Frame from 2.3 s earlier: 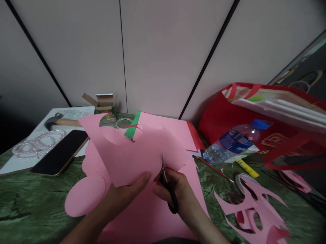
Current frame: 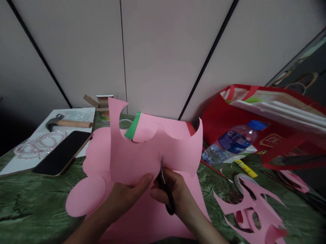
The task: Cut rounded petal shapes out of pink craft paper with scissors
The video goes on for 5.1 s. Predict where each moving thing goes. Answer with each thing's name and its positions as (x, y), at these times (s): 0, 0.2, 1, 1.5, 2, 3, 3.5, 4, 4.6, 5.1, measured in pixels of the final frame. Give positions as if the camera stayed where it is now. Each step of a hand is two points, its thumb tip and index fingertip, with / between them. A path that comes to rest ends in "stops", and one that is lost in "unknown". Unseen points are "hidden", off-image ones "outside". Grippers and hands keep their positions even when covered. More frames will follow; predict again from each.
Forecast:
left hand: (150, 173)/(149, 177) (149, 173)/(150, 176) (149, 173)/(148, 178) (147, 174)/(144, 180) (145, 173)/(141, 184) (148, 174)/(145, 176) (148, 174)/(145, 178) (147, 174)/(144, 176) (146, 174)/(143, 181) (146, 173)/(143, 181)

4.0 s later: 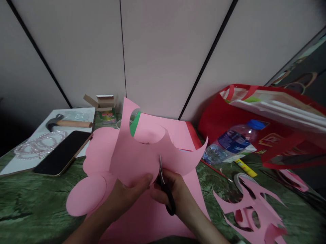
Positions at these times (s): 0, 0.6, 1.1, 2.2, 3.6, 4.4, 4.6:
left hand: (147, 173)/(144, 176) (147, 173)/(143, 180) (146, 172)/(143, 180) (143, 170)/(138, 179) (151, 173)/(151, 163) stops
right hand: (147, 198)/(152, 186) (148, 194)/(154, 187) (148, 191)/(154, 187) (148, 192)/(155, 189) (148, 195)/(156, 186) stops

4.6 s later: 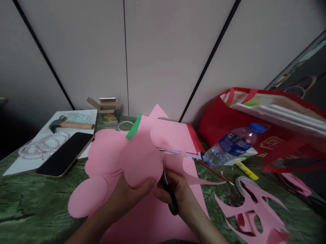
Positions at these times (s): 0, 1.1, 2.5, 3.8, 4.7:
left hand: (153, 176)/(152, 163) (150, 173)/(144, 176) (154, 173)/(148, 161) (151, 172)/(149, 168) (148, 171)/(142, 181)

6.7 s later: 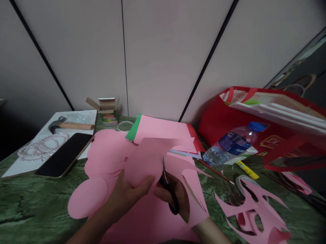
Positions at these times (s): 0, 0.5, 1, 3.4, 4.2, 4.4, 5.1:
black-handled scissors: (167, 184) (167, 184) (167, 183) (191, 194) (164, 187) (166, 185) (167, 184)
pink craft paper piece with curved cutouts: (148, 162) (148, 161) (147, 160) (138, 154) (143, 158) (147, 162) (149, 163)
left hand: (154, 175)/(147, 183) (154, 175)/(148, 184) (154, 174)/(145, 185) (139, 161)/(138, 165) (144, 166)/(141, 173) (149, 169)/(147, 174) (156, 172)/(154, 178)
right hand: (151, 196)/(159, 187) (151, 194)/(161, 187) (154, 191)/(161, 187) (215, 222)/(178, 205) (155, 198)/(153, 193) (156, 195)/(152, 190) (157, 203)/(153, 190)

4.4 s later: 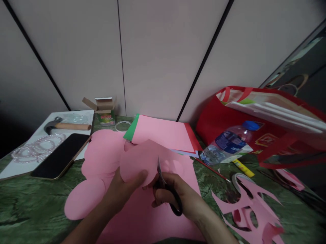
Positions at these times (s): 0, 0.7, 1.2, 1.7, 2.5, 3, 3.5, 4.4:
left hand: (146, 169)/(144, 174) (153, 172)/(150, 178) (152, 174)/(150, 173) (151, 172)/(148, 171) (149, 172)/(146, 177) (147, 171)/(146, 177) (145, 169)/(143, 179) (151, 173)/(146, 175)
right hand: (152, 194)/(149, 190) (153, 202)/(150, 190) (154, 197)/(152, 189) (151, 199)/(149, 189) (151, 195)/(151, 188) (151, 191)/(155, 189) (152, 190)/(158, 192) (151, 197)/(157, 191)

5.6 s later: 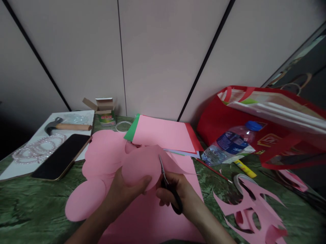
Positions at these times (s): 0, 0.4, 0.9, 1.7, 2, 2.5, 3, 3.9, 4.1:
black-handled scissors: (166, 183) (166, 182) (165, 183) (165, 182) (165, 183) (166, 184) (166, 183) (162, 182) (158, 187)
pink craft paper piece with curved cutouts: (144, 165) (144, 163) (143, 162) (143, 165) (143, 165) (142, 165) (142, 164) (138, 160) (137, 159)
left hand: (152, 175)/(146, 178) (148, 172)/(143, 178) (149, 171)/(142, 180) (151, 172)/(146, 177) (151, 172)/(146, 177) (150, 172)/(146, 176) (148, 171)/(142, 176) (145, 165)/(143, 177) (143, 164)/(139, 172)
right hand: (152, 191)/(158, 193) (154, 189)/(160, 191) (153, 189)/(153, 189) (150, 200)/(162, 190) (151, 199)/(158, 186) (149, 195)/(157, 188) (150, 193)/(158, 187) (148, 187)/(150, 185) (145, 186)/(146, 182)

